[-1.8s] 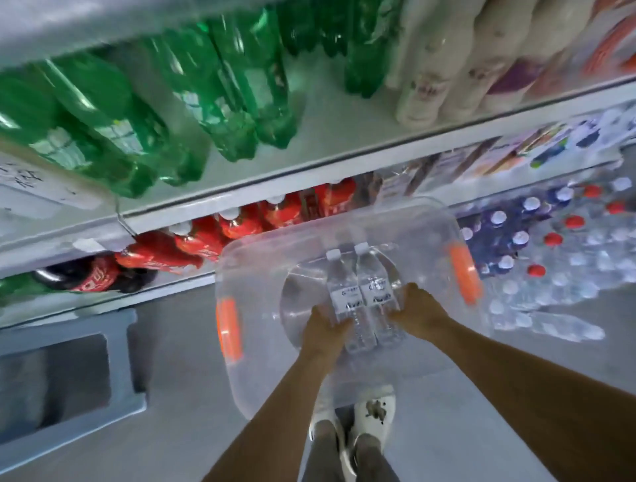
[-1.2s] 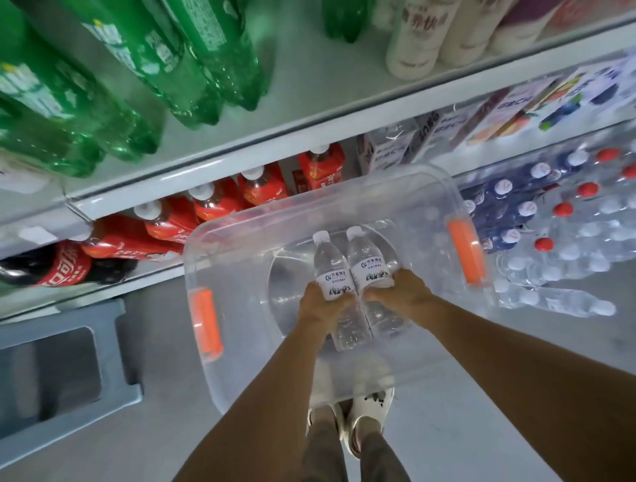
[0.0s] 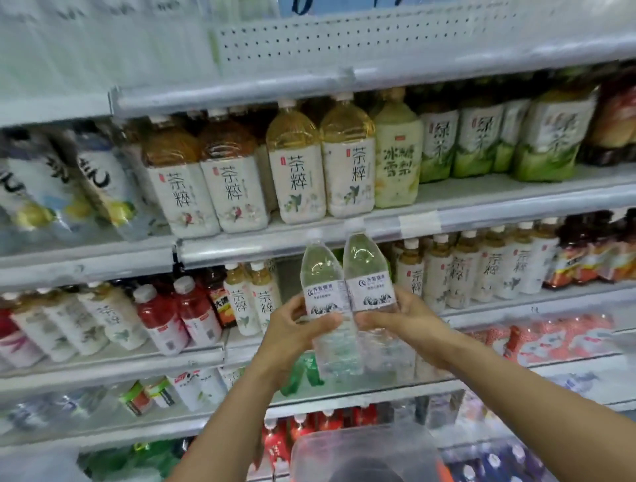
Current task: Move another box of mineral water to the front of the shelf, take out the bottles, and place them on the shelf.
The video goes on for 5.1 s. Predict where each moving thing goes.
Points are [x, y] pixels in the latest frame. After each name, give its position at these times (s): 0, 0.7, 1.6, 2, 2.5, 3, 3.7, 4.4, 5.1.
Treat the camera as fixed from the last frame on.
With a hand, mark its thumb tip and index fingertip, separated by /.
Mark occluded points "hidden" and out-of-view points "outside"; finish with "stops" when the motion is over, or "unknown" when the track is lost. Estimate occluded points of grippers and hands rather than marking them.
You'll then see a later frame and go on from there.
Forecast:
clear water bottle with white cap: [329, 306] [241, 116] [161, 25] [166, 29] [171, 32] outside outside [232, 9] [228, 16]
clear water bottle with white cap: [373, 298] [306, 58] outside [233, 4] [227, 1] hidden hidden hidden hidden
left hand: [340, 322]/[327, 298] [256, 86]/[252, 89] outside outside outside outside outside [187, 21]/outside [210, 35]/outside
right hand: [355, 324]/[361, 297] [270, 77]/[282, 68] [217, 32]/[253, 15] [216, 44]/[240, 30] [210, 45]/[240, 37] outside outside [211, 43]/[244, 4] [274, 32]/outside

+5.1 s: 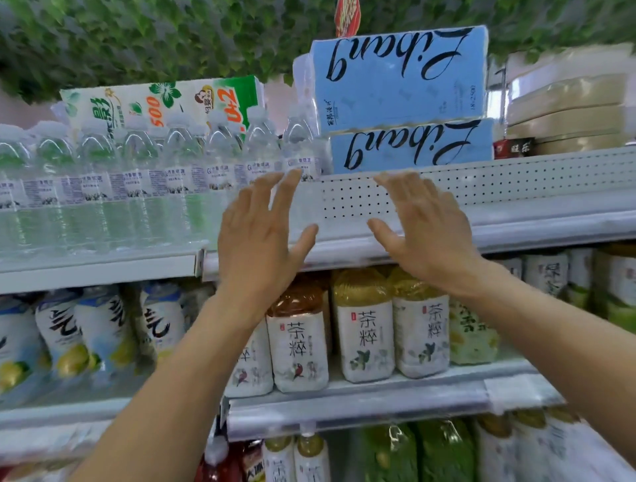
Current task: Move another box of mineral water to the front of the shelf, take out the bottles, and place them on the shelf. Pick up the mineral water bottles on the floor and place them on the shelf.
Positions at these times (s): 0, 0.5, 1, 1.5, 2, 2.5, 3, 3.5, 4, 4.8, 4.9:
clear water bottle with white cap: hidden hidden hidden outside outside outside outside outside outside [532, 387] [483, 350]
clear water bottle with white cap: hidden hidden hidden outside outside outside outside outside outside outside [587, 295]
left hand: [311, 223]/[292, 172] [451, 439]/[422, 371] outside outside outside outside outside outside outside [543, 287]/[514, 304] [501, 250]/[480, 281]
right hand: [369, 218]/[378, 173] [511, 429]/[500, 374] outside outside outside outside outside outside outside outside/[586, 283] [581, 204]/[529, 229]

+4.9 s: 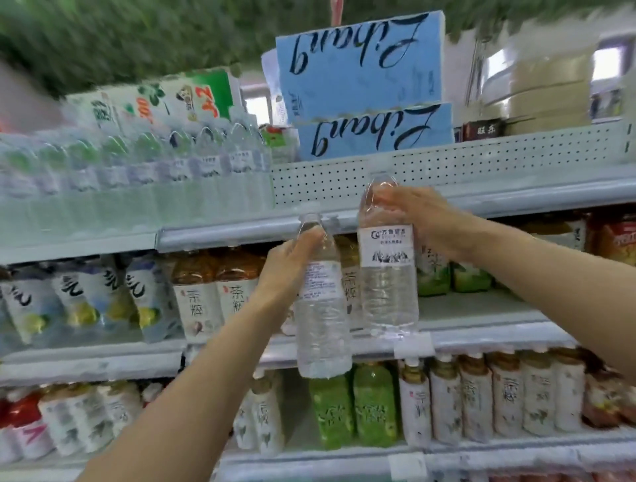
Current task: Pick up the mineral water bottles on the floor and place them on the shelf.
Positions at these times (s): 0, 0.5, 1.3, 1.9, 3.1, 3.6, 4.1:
clear water bottle with white cap: [320, 293] [249, 216] [253, 213] [254, 214] [230, 190] [281, 133] [277, 156]
clear water bottle with white cap: [387, 253] [296, 133] [290, 158] [281, 161] [253, 158] [253, 158] hidden
left hand: [326, 222]/[334, 246] [244, 157]/[258, 181] [242, 160]/[257, 179] [241, 163]/[257, 182] [216, 121]/[225, 139] [221, 142]/[211, 130] [253, 193]/[233, 157]
right hand: [373, 188]/[359, 207] [279, 91]/[282, 102] [281, 177]/[293, 175] [270, 180]/[285, 177] [218, 205]/[219, 209] [264, 153]/[276, 142] [265, 185]/[283, 170]

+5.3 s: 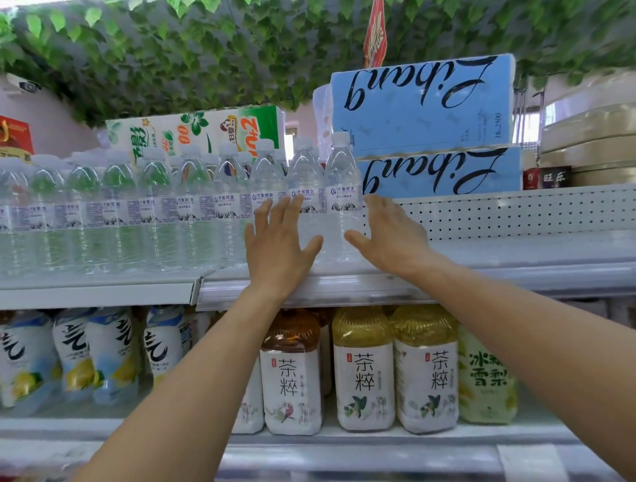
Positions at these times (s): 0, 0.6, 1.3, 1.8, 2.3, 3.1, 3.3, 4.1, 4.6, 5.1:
clear water bottle with white cap: hidden hidden outside outside outside outside outside outside [507, 464] [378, 299]
clear water bottle with white cap: hidden hidden outside outside outside outside outside outside outside [436, 169]
left hand: [318, 234]/[296, 193] [490, 449]/[455, 385] outside outside outside outside outside outside [506, 315]/[504, 360] [373, 202]/[384, 232]
right hand: [345, 228]/[367, 198] [555, 448]/[543, 394] outside outside outside outside outside outside [600, 274]/[558, 302] [442, 91]/[429, 117]

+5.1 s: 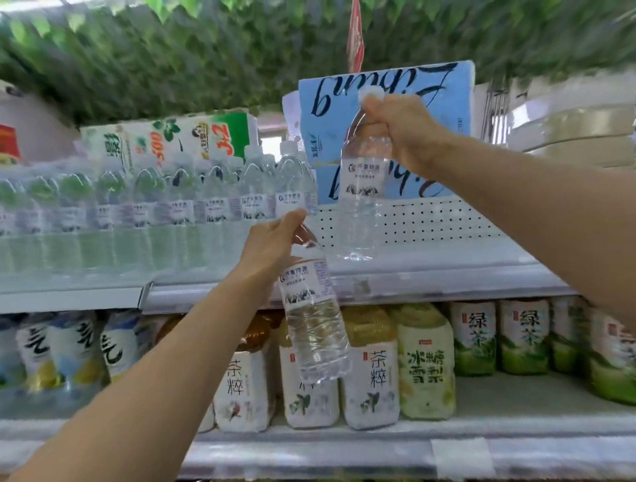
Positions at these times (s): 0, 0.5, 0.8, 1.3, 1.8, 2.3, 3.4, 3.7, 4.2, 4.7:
clear water bottle with white cap: [310, 300] [312, 288] [292, 273] [279, 266] [291, 262] [300, 245] [333, 201] stops
clear water bottle with white cap: [364, 177] [350, 197] [348, 199] [336, 203] [332, 203] [334, 191] hidden hidden hidden hidden
left hand: [303, 209]/[314, 237] [299, 202]/[313, 230] [278, 186]/[289, 213] [262, 179]/[267, 200] [275, 173]/[279, 194] [288, 159]/[294, 182] [305, 216]/[287, 164] [304, 215]/[290, 164] [304, 216]/[289, 165] [370, 311]/[358, 260]
right hand: [363, 105]/[357, 128] [337, 145]/[335, 164] [336, 229]/[347, 221] [325, 226]/[339, 218] [324, 226]/[332, 218] [291, 198]/[296, 217] [324, 234]/[343, 215] [324, 233]/[338, 217] [324, 233]/[341, 213] [408, 312]/[414, 270]

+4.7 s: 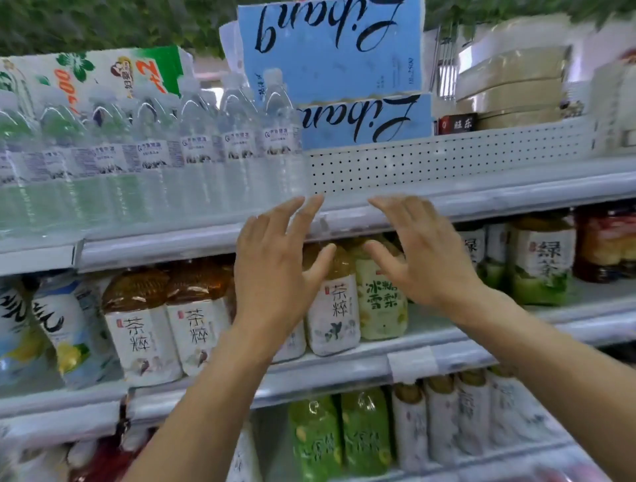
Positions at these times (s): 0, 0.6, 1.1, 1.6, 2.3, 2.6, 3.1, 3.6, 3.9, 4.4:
clear water bottle with white cap: hidden outside outside outside outside outside outside outside outside [573, 416]
left hand: [332, 243]/[317, 195] [534, 461]/[504, 410] outside outside outside outside outside outside outside [535, 250]/[566, 300]
right hand: [368, 242]/[372, 202] [620, 467]/[602, 411] outside outside outside outside outside outside outside outside/[586, 209]

